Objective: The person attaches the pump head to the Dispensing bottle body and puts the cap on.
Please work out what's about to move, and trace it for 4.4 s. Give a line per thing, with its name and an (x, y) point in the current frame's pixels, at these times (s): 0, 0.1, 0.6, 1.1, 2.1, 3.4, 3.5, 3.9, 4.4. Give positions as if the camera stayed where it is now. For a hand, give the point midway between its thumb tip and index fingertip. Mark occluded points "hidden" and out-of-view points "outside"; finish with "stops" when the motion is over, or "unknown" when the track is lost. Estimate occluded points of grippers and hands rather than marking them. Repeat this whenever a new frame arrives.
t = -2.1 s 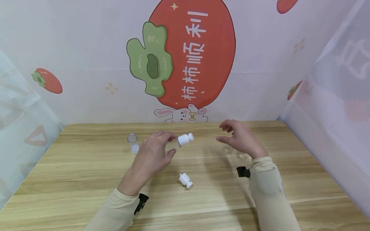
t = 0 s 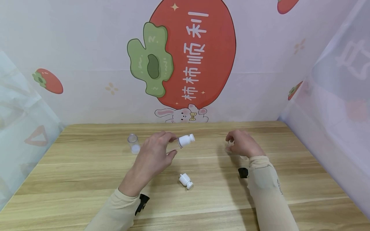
clear plastic cap: (229, 148) (229, 148) (230, 144) (230, 137) (226, 133) (207, 135) (206, 135) (203, 135) (201, 136)
right hand: (225, 145) (225, 145) (226, 142) (225, 138) (218, 135) (206, 135) (205, 135) (202, 136) (200, 137)

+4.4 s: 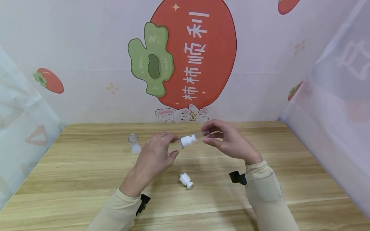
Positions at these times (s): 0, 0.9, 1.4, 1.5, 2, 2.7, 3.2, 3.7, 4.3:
clear plastic cap: (202, 136) (195, 139) (192, 141) stops
right hand: (200, 137) (193, 141) (189, 143) stops

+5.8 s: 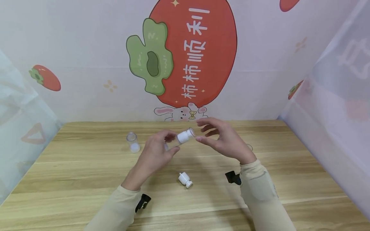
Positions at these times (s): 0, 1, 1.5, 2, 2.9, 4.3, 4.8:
clear bottle with white pump fitted: (176, 141) (166, 137) (164, 138) (162, 139) stops
clear plastic cap: (186, 135) (171, 129) (166, 131) (162, 132) (159, 132) stops
left hand: (175, 143) (165, 139) (162, 139) (160, 139) (157, 140) (144, 126) (131, 129)
right hand: (194, 133) (190, 147) (187, 164) (183, 172) (182, 175) (180, 179) (179, 181)

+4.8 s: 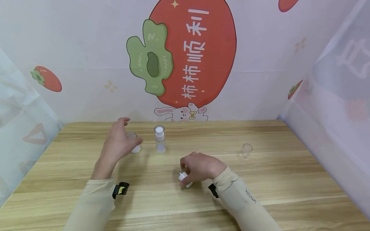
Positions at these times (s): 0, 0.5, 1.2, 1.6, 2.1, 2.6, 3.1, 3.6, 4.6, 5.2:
clear bottle body: (135, 143) (134, 142) (134, 142) (133, 141) (133, 136) (133, 130) (135, 127) (139, 126) (146, 127) (152, 129)
left hand: (131, 129) (132, 139) (131, 142) (131, 140) (130, 135) (131, 130) (135, 127) (139, 128) (146, 128) (153, 130)

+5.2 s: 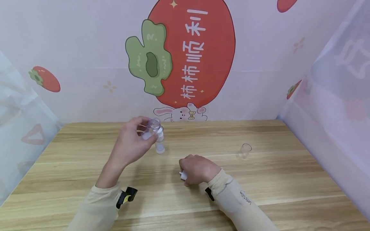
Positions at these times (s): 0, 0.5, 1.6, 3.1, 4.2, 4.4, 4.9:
clear bottle body: (151, 129) (156, 132) (161, 136) (165, 140) (168, 145) (169, 145) (170, 148)
white pump head: (184, 176) (185, 176) (186, 173) (192, 166) (195, 157) (196, 156) (196, 154)
left hand: (152, 130) (157, 133) (162, 137) (165, 142) (167, 149) (167, 150) (168, 153)
right hand: (182, 181) (183, 182) (183, 179) (188, 171) (191, 162) (191, 160) (191, 157)

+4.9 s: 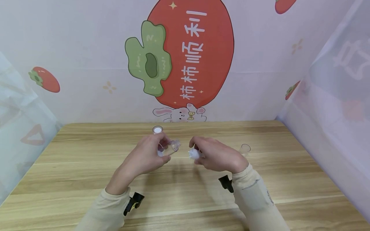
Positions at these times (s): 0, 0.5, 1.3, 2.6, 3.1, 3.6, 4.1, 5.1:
white pump head: (195, 154) (196, 151) (197, 145) (197, 140) (195, 141) (193, 142) (191, 143) (189, 145)
right hand: (190, 157) (191, 154) (191, 149) (190, 144) (189, 145) (187, 147) (186, 148) (184, 150)

